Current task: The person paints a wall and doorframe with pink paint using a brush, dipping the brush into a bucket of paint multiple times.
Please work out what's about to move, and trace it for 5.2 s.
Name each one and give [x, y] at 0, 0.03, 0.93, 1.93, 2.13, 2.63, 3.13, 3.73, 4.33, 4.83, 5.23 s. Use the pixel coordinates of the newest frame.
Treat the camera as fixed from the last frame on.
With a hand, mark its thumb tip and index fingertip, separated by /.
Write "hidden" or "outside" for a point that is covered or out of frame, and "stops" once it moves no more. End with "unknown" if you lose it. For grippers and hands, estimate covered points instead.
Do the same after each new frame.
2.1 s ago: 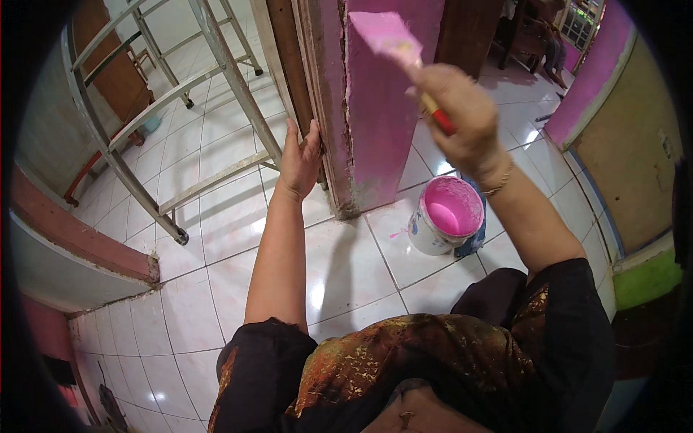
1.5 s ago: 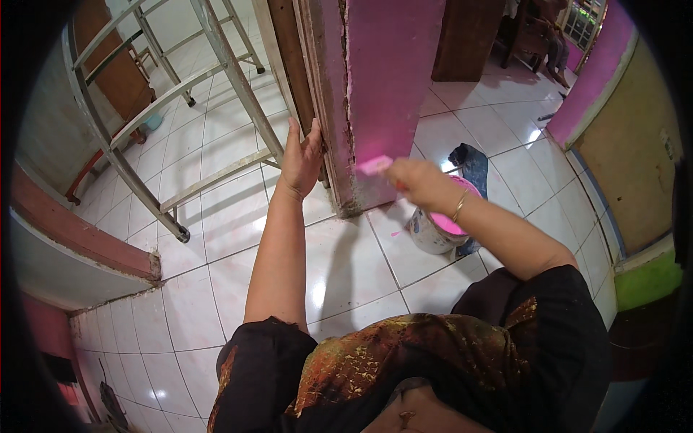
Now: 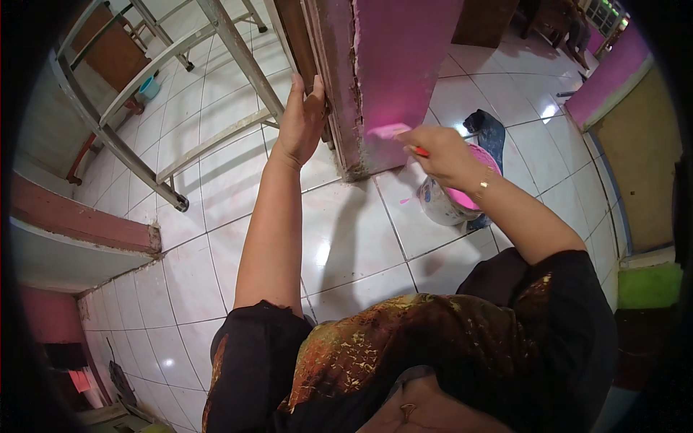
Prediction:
paintbrush with red-tipped handle: [402, 136] [407, 135] [497, 157] [496, 161] [506, 161] [505, 175] [506, 193] [505, 191] [496, 154] [397, 174] [412, 143]
white bucket of pink paint: [455, 189] [455, 189] [455, 189] [455, 189] [455, 189] [455, 189] [455, 189] [469, 184] [482, 190] stops
left hand: [292, 75]/[330, 74] [293, 74]/[332, 74] [295, 66]/[340, 72] [291, 63]/[328, 74] [286, 62]/[330, 74] [290, 62]/[333, 74] [275, 103]/[314, 100] [423, 177]/[434, 191] [405, 208]/[401, 224] [307, 117]/[316, 124] [318, 78]/[341, 87]
right hand: [412, 150]/[403, 142] [415, 152]/[406, 144] [506, 158]/[503, 156] [511, 148]/[506, 153] [527, 147]/[519, 154] [526, 174]/[516, 169] [530, 194]/[521, 189] [519, 200]/[519, 192] [509, 177]/[505, 163] [395, 184]/[402, 186] [415, 151]/[427, 161]

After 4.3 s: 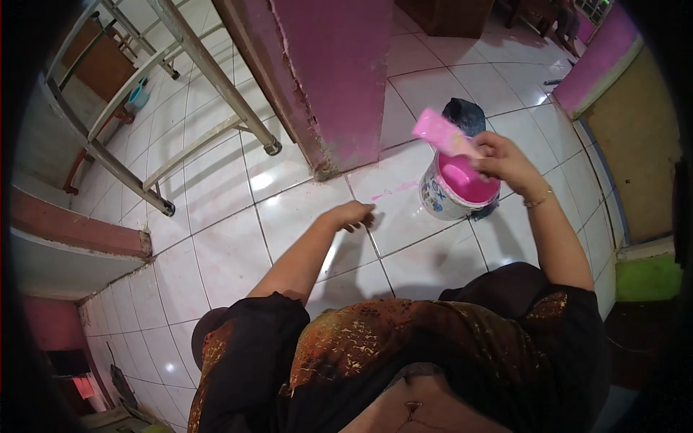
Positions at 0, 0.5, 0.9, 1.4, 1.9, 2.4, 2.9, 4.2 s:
paintbrush with red-tipped handle: [460, 144] [365, 172] [370, 139] [365, 142] [377, 159] [388, 143] [399, 125] [375, 125]
left hand: [376, 205]/[374, 221] [271, 122]/[283, 128] [269, 84]/[300, 89] [281, 79]/[299, 79] [284, 77]/[300, 81] [279, 79]/[292, 88] stops
right hand: [476, 168]/[471, 153] [362, 182]/[371, 183] [372, 147]/[387, 157] [366, 145]/[380, 149] [392, 165]/[393, 161] [405, 152]/[404, 148] [417, 137]/[411, 134] [403, 141]/[396, 126]

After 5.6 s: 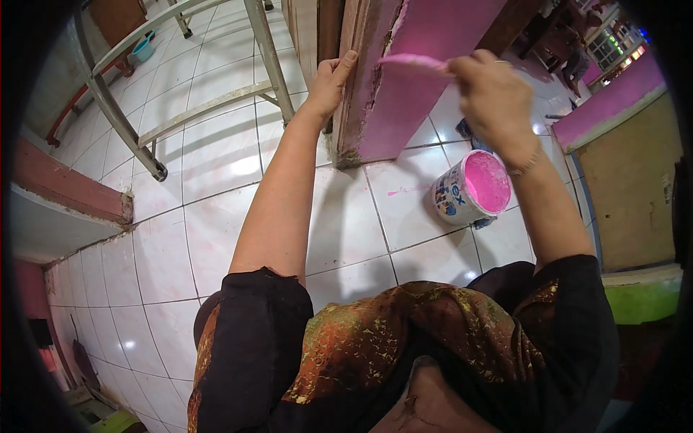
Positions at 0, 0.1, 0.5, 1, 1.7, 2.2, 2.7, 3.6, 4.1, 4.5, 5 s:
paintbrush with red-tipped handle: [436, 67] [448, 65] [390, 128] [417, 139] [435, 144] [418, 129] [425, 138] [464, 86] [478, 80] [443, 137] [468, 75]
right hand: [461, 84]/[452, 75] [469, 94]/[461, 85] [408, 134]/[406, 130] [444, 142]/[436, 136] [459, 154]/[457, 147] [435, 126]/[433, 124] [444, 138]/[443, 136] [470, 128]/[473, 95] [472, 131]/[478, 92] [455, 165]/[449, 133] [477, 115]/[477, 82]

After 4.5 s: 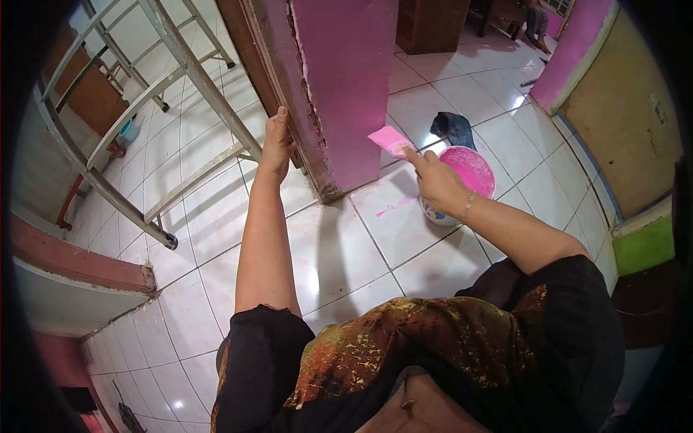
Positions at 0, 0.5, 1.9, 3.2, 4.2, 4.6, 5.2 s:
paintbrush with red-tipped handle: [403, 149] [400, 83] outside [478, 112] [447, 184] [448, 186] [494, 170]
right hand: [422, 172]/[407, 144] [423, 118]/[410, 86] [425, 22]/outside [493, 131]/[490, 115] [453, 187]/[454, 182] [457, 194]/[456, 190] [514, 170]/[507, 175]

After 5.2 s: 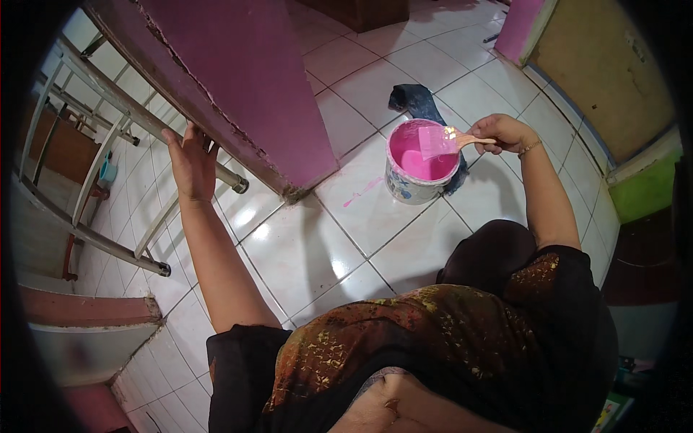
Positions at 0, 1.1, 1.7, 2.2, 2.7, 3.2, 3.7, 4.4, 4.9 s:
paintbrush with red-tipped handle: [455, 139] [467, 139] [351, 183] [345, 177] [315, 212] [325, 184] [309, 191] [317, 184] [304, 173]
left hand: [164, 128]/[206, 111] [173, 135]/[210, 114] [203, 125]/[211, 110] [211, 125]/[213, 111] unknown
right hand: [477, 135]/[471, 141] [484, 138]/[482, 146] [367, 192]/[368, 196] [339, 194]/[348, 187] [315, 223]/[320, 214] [320, 202]/[327, 192] [307, 211]/[314, 201] [327, 188]/[329, 182] [316, 173]/[317, 167]

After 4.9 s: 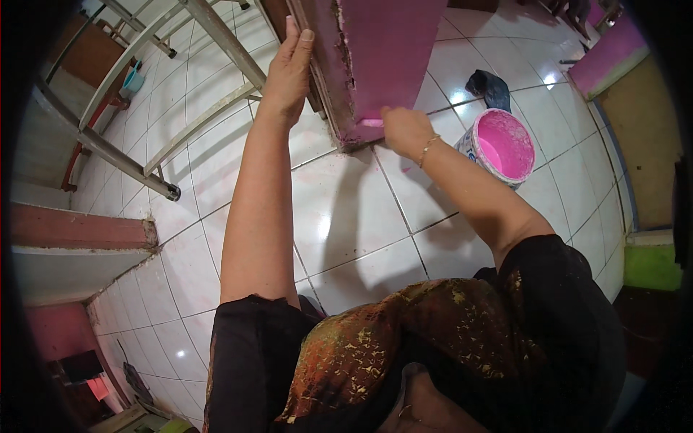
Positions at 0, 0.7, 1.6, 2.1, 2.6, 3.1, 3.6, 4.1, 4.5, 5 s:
paintbrush with red-tipped handle: [378, 123] [382, 107] [390, 112] outside [382, 77] [384, 96] [375, 80] [383, 12] [389, 142] [408, 140]
right hand: [392, 127]/[393, 122] [400, 111]/[398, 107] [414, 111]/[414, 108] [441, 17]/outside [402, 107]/[406, 90] [389, 120]/[397, 104] [377, 107]/[388, 91] [386, 61]/[400, 42] [405, 155]/[409, 146] [421, 153]/[421, 142]

